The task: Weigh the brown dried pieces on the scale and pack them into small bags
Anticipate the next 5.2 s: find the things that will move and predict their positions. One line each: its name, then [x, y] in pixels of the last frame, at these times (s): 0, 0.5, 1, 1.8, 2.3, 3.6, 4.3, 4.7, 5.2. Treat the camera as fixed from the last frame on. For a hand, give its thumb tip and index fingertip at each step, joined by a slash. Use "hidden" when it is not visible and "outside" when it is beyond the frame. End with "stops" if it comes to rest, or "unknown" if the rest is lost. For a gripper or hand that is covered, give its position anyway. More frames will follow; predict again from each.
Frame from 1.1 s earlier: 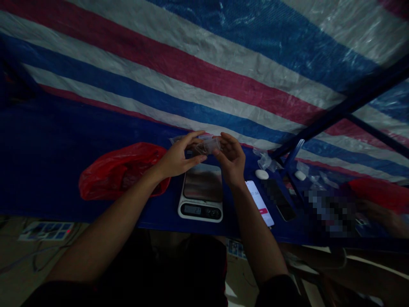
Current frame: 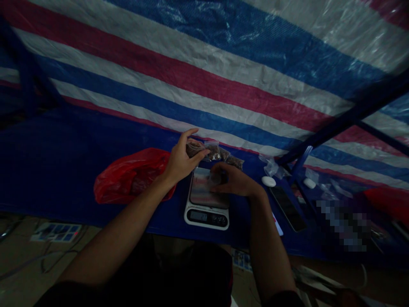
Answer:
small clear zip bag: [195, 148] [208, 159] [210, 158] [217, 152] [215, 159] [213, 161] [212, 162] [213, 159] [216, 163]
left hand: [208, 151]/[198, 129] [216, 171]/[210, 137] [213, 176]/[214, 152] [213, 156]/[215, 149] [215, 158]/[218, 152] [213, 153]/[212, 154] [215, 156]/[214, 157] [211, 151]/[211, 149] [135, 154]/[117, 138]
right hand: [211, 189]/[210, 172] [214, 161]/[214, 160] [223, 157]/[224, 157] [228, 150]/[230, 146] [224, 154]/[230, 149] [219, 156]/[217, 158] [215, 157]/[215, 160] [221, 154]/[218, 154] [214, 157]/[213, 154]

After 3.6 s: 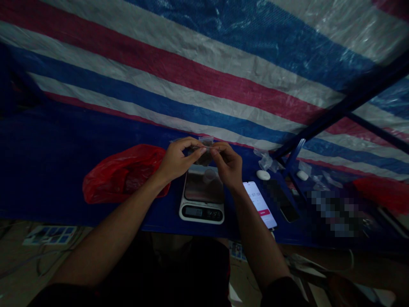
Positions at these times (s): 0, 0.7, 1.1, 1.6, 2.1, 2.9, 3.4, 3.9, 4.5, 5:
red plastic bag: [123, 174] [123, 174] [123, 174] [123, 174] [133, 171] [136, 195] [137, 187] [148, 190] [140, 212] [140, 212]
small clear zip bag: [205, 156] [205, 157] [205, 154] [209, 158] [210, 163] [210, 163] [210, 163] [210, 163] [211, 159] [212, 156]
left hand: [206, 149]/[205, 150] [208, 151]/[207, 153] [204, 146]/[204, 144] [124, 151]/[104, 135] [104, 165]/[104, 171] [128, 171]/[133, 165] [141, 199]/[141, 180] unknown
right hand: [212, 151]/[210, 153] [208, 152]/[208, 155] [215, 149]/[211, 149] [208, 152]/[207, 150] [175, 159]/[171, 155] [171, 165]/[157, 161] [167, 188]/[164, 174] [171, 190]/[172, 178] [218, 157]/[210, 156] [213, 161]/[210, 159]

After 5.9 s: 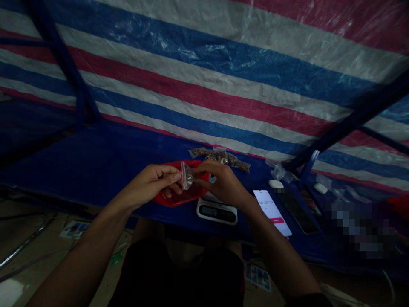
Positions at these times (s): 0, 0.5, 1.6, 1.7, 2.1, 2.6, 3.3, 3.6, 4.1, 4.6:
small clear zip bag: [189, 176] [184, 178] [176, 169] [174, 167] [178, 177] [183, 175] [178, 176] [177, 177] [175, 177] [180, 174]
left hand: [187, 176]/[184, 183] [185, 181]/[183, 188] [183, 171]/[183, 163] [182, 168]/[182, 162] [177, 184]/[178, 174] [176, 176]/[182, 175] [175, 175]/[174, 176] [173, 176]/[173, 174] [170, 177]/[172, 176] [176, 177]/[176, 172]
right hand: [195, 180]/[191, 175] [185, 183]/[186, 189] [195, 170]/[193, 178] [206, 161]/[205, 168] [238, 148]/[236, 155] [232, 153]/[231, 159] [239, 153]/[237, 156] [239, 161]/[242, 154] [233, 164]/[239, 160] [235, 161]/[242, 156]

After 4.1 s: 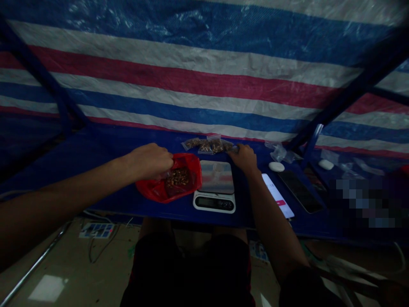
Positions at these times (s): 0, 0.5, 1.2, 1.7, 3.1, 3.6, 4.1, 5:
small clear zip bag: [165, 173] [168, 169] [220, 148] [211, 155] stops
small clear zip bag: [232, 148] [235, 147] [239, 127] [233, 119] [221, 127] [179, 148] [171, 169] [172, 170]
left hand: [162, 173]/[165, 172] [166, 173]/[168, 168] [221, 158]/[223, 136] [218, 137]/[217, 140] [215, 158]/[213, 133] [189, 158]/[189, 152] [168, 176]/[170, 167] [166, 165]/[165, 169]
right hand: [229, 152]/[236, 146] [231, 148]/[239, 142] [231, 139]/[239, 123] [219, 144]/[222, 129] [216, 146]/[215, 149] [218, 140]/[217, 144] [215, 141]/[216, 146] [216, 141]/[215, 148]

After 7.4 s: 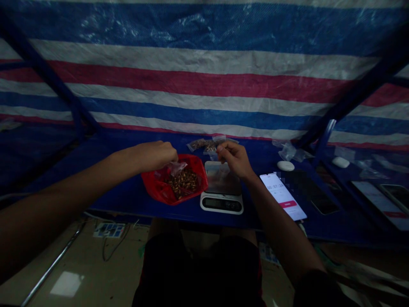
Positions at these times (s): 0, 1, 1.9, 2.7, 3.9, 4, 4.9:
small clear zip bag: [177, 167] hidden [199, 158] [243, 153] [247, 153] stops
small clear zip bag: [219, 142] [219, 142] [219, 142] [218, 141] [202, 162] [200, 163] [196, 175]
right hand: [216, 146]/[219, 156] [212, 152]/[213, 156] [205, 161]/[204, 154] [251, 145]/[252, 141] [202, 165]/[208, 175] [201, 169]/[207, 178] [198, 179]/[206, 184]

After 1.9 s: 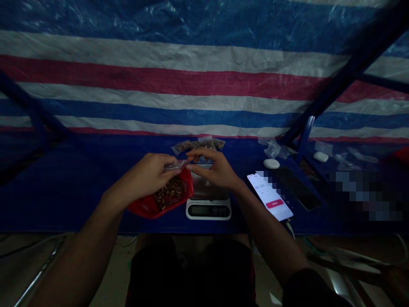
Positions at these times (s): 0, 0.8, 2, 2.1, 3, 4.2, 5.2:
small clear zip bag: [181, 165] [230, 153] stops
small clear zip bag: [205, 142] [203, 142] [181, 170] [179, 171] [177, 185] [155, 180] [156, 184]
left hand: [180, 169]/[177, 173] [206, 138]/[205, 139] [188, 182]/[183, 186] [188, 184]/[183, 188] [178, 186]/[176, 197] [166, 184]/[165, 173] [149, 187]/[155, 187]
right hand: [186, 168]/[186, 159] [237, 145]/[238, 140] [181, 174]/[190, 184] [179, 179]/[189, 187] [179, 188]/[189, 193] [193, 158]/[197, 176] [192, 161]/[200, 174]

